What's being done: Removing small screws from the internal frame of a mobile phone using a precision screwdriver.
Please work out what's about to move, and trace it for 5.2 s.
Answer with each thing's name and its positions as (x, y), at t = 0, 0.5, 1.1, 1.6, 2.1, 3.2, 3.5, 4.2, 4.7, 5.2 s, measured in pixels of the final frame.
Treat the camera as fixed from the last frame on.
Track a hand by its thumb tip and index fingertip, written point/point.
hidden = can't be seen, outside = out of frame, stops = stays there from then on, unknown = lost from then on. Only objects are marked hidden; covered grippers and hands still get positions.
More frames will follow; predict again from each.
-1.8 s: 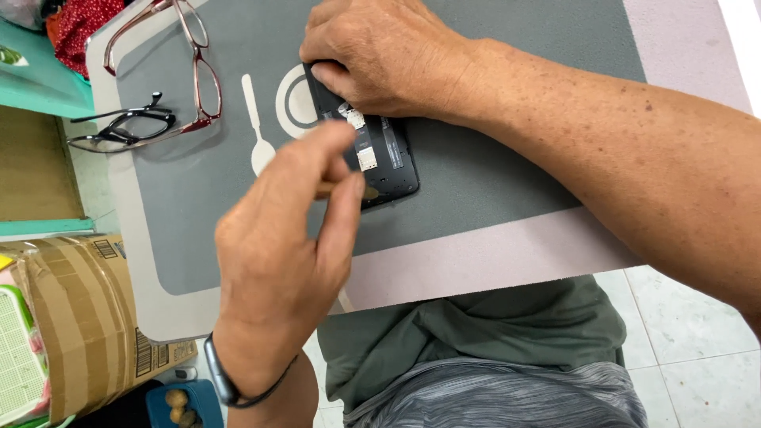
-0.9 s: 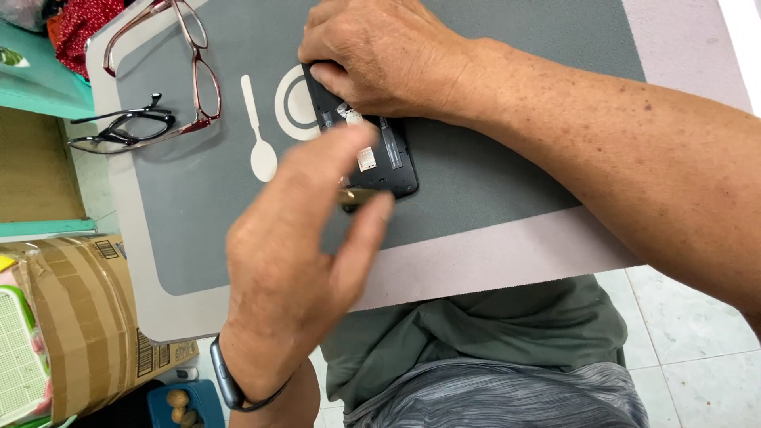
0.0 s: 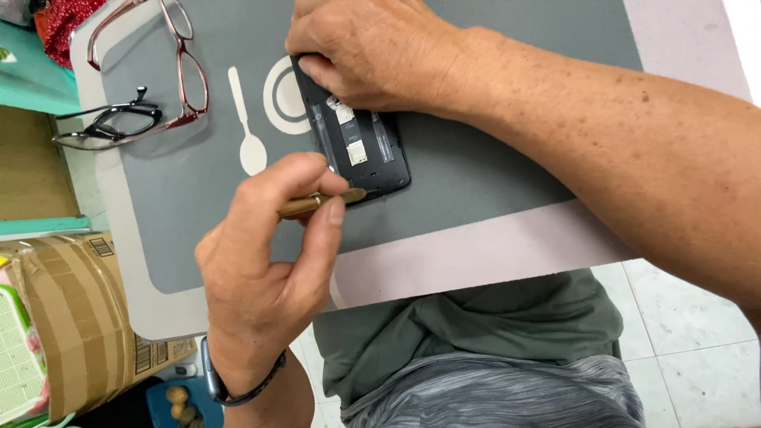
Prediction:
gold precision screwdriver: (312, 203) (307, 192) (324, 197) (309, 186) (290, 191) (330, 169) (295, 99) (326, 36) (321, 49) (320, 49)
left hand: (326, 198)/(320, 168) (327, 183)/(307, 142) (322, 199)/(335, 149) (325, 170)/(313, 127) (334, 192)/(291, 86) (363, 224)/(331, 110) (350, 149)/(320, 44) (340, 138)/(306, 34) stops

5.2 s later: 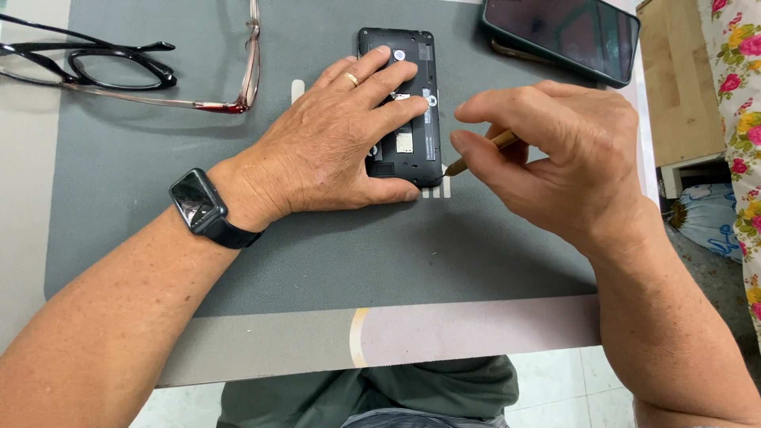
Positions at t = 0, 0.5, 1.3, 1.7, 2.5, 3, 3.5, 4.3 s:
gold precision screwdriver: (499, 141) (488, 151) hidden hidden hidden hidden hidden hidden
left hand: (410, 198)/(424, 104) (435, 94)/(418, 54) (414, 201)/(404, 141) (415, 234)/(414, 180) (391, 237)/(389, 195) (387, 233)/(390, 195) (388, 233)/(392, 194) (390, 244)/(391, 203)
right hand: (460, 119)/(467, 118) (476, 145)/(458, 123) (525, 176)/(510, 151) (490, 165)/(447, 121) (444, 135)/(443, 101) (454, 144)/(433, 118) (449, 152)/(427, 106) (459, 135)/(452, 91)

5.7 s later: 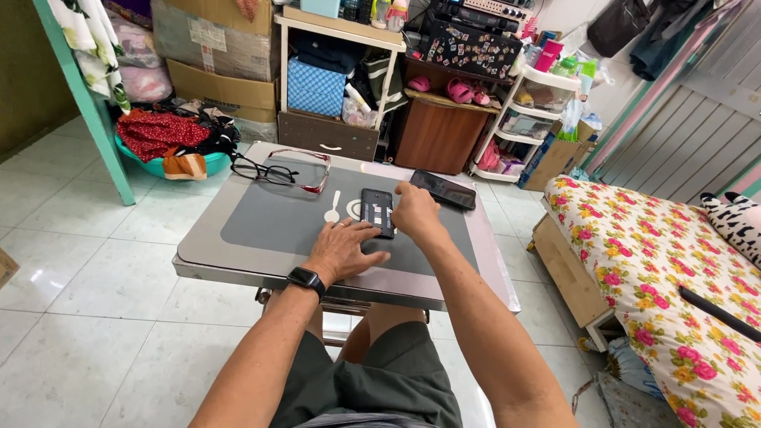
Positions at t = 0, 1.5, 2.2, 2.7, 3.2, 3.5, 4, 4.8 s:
right hand: (403, 208)/(398, 193) (392, 200)/(395, 195) (395, 200)/(393, 195) (395, 205)/(391, 188) (393, 207)/(383, 187) (396, 205)/(388, 187) (396, 207)/(393, 190) (394, 205)/(394, 189)

